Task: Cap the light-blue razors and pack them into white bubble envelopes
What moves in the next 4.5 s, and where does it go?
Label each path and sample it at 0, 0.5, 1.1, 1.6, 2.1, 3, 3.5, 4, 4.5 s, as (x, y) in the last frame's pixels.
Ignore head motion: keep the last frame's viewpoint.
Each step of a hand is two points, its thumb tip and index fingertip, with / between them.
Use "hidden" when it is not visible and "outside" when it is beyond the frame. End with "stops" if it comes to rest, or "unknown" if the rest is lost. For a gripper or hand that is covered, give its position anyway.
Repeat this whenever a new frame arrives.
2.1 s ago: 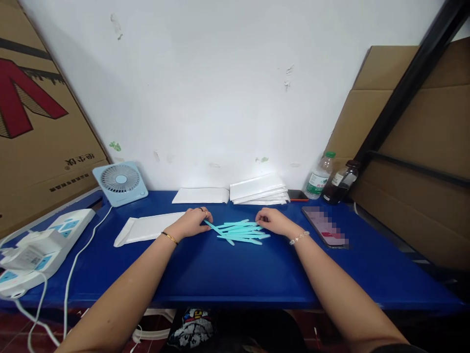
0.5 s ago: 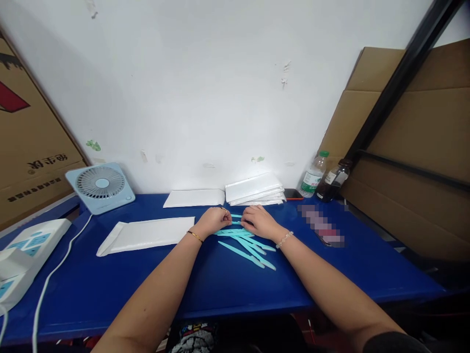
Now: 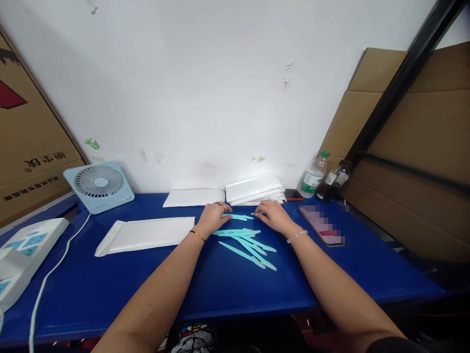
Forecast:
left hand: (231, 216)/(231, 215) (235, 226)/(233, 228) (237, 234)/(234, 229) (234, 221)/(232, 225) (232, 238)/(230, 233) (237, 230)/(234, 227) (237, 226)/(235, 231) (238, 221)/(233, 225) (226, 220)/(224, 223)
right hand: (256, 215)/(256, 216) (250, 227)/(252, 228) (257, 239)/(257, 235) (260, 224)/(259, 226) (247, 235)/(247, 234) (271, 250)/(269, 244) (265, 231)/(262, 232) (263, 226)/(261, 228) (266, 220)/(267, 221)

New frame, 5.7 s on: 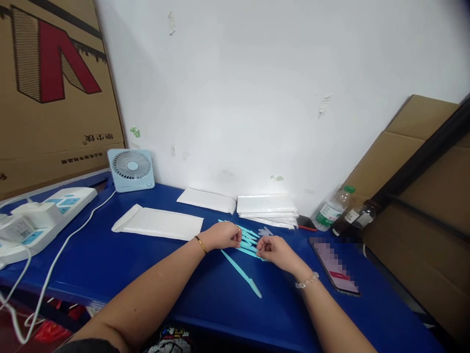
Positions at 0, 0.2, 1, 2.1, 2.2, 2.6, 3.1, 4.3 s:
light-blue razor: (242, 274) (242, 274) (242, 274) (246, 252) (248, 258) (246, 251) (248, 252) (251, 254)
clear plastic razor cap: hidden hidden hidden hidden (272, 233) (269, 253) (264, 256) (263, 260)
left hand: (237, 246)/(236, 244) (231, 233)/(230, 232) (239, 237)/(239, 239) (235, 253)/(232, 250) (234, 255)/(233, 253) (233, 253)/(233, 251) (233, 255)/(233, 252) (243, 254)/(239, 249)
right hand: (260, 255)/(261, 253) (269, 242)/(269, 243) (270, 249)/(269, 250) (276, 237)/(275, 238) (277, 237)/(275, 237) (271, 255)/(272, 255) (266, 259)/(268, 259) (260, 254)/(262, 255)

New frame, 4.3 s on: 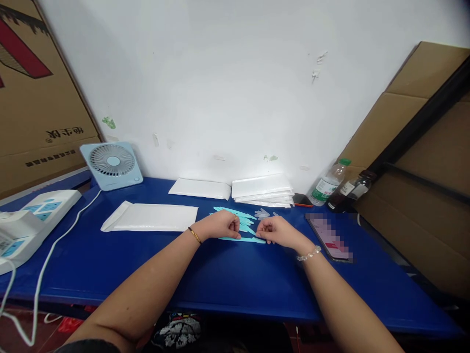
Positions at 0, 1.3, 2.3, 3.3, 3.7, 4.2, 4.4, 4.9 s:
light-blue razor: (244, 239) (242, 252) stops
light-blue razor: hidden hidden hidden (235, 223) (244, 228) (240, 239) stops
clear plastic razor cap: (259, 241) (261, 257) stops
left hand: (239, 239)/(235, 234) (232, 214)/(231, 218) (227, 229)/(227, 229) (217, 222)/(221, 224) (230, 224)/(233, 226) (237, 233)/(238, 234) (231, 220)/(232, 217) (229, 228)/(228, 229)
right hand: (256, 236)/(259, 237) (263, 218)/(261, 218) (270, 223)/(270, 223) (259, 234)/(257, 235) (261, 232)/(259, 234) (261, 232)/(258, 234) (272, 219)/(267, 218) (268, 228)/(269, 228)

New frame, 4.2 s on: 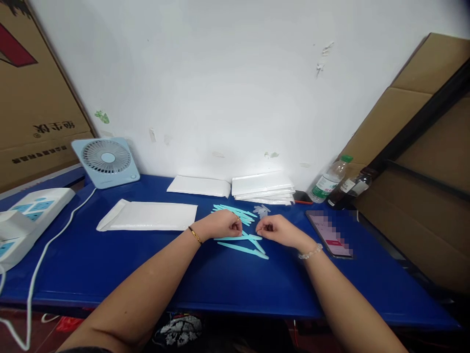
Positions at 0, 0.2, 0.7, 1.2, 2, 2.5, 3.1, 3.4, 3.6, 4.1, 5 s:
left hand: (238, 231)/(239, 232) (232, 218)/(232, 215) (230, 226)/(229, 227) (232, 225)/(232, 226) (232, 218)/(233, 215) (233, 222)/(231, 223) (239, 229)/(236, 229) (233, 218)/(233, 212) (231, 217)/(228, 217) (234, 224)/(231, 224) (233, 215)/(230, 218)
right hand: (262, 229)/(259, 232) (273, 216)/(268, 216) (269, 226)/(270, 225) (266, 230)/(264, 231) (266, 219)/(260, 217) (262, 225)/(262, 227) (257, 230)/(256, 232) (269, 216)/(264, 213) (268, 217)/(265, 218) (260, 226)/(261, 230) (274, 215)/(272, 217)

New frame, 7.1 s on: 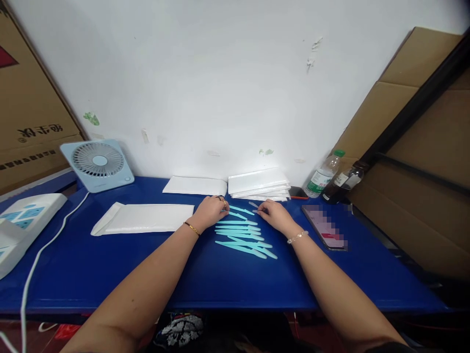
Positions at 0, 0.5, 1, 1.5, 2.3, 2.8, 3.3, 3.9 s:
bunch of light-blue razors: (243, 237) (243, 237) (243, 237) (243, 237) (243, 237) (243, 237) (243, 232) (246, 204)
clear plastic razor cap: (253, 204) (253, 204) (253, 204) (255, 210) (251, 212) (251, 216) hidden hidden
left hand: (227, 212)/(227, 212) (228, 215)/(226, 217) (234, 213)/(234, 208) (226, 211)/(225, 212) (219, 210)/(217, 213) (233, 222)/(231, 209) (238, 236)/(238, 230) (249, 212)/(246, 216)
right hand: (261, 212)/(259, 213) (256, 218)/(257, 220) (255, 209)/(252, 207) (262, 212)/(261, 214) (253, 214)/(255, 215) (249, 226)/(247, 212) (251, 237)/(245, 233) (263, 188)/(252, 178)

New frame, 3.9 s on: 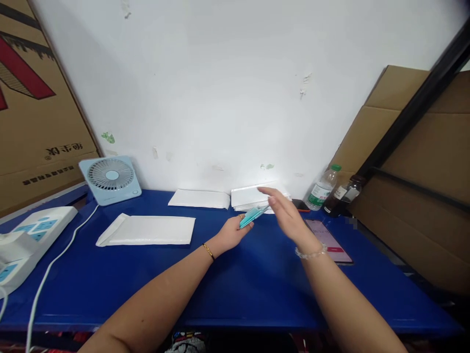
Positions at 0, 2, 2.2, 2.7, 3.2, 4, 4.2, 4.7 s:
white bubble envelope: (147, 230) (217, 211) (217, 222) (222, 226) (230, 221) (222, 214) (233, 207) (225, 212)
bunch of light-blue razors: (251, 217) (265, 222) (265, 226) (286, 209) (266, 203) hidden hidden hidden
right hand: (267, 202)/(256, 192) (251, 218)/(264, 221) (250, 225)/(262, 224) (295, 193)/(288, 197) (253, 200)/(250, 186) (227, 180)/(235, 186) (232, 169)/(237, 173) (255, 186)/(254, 185)

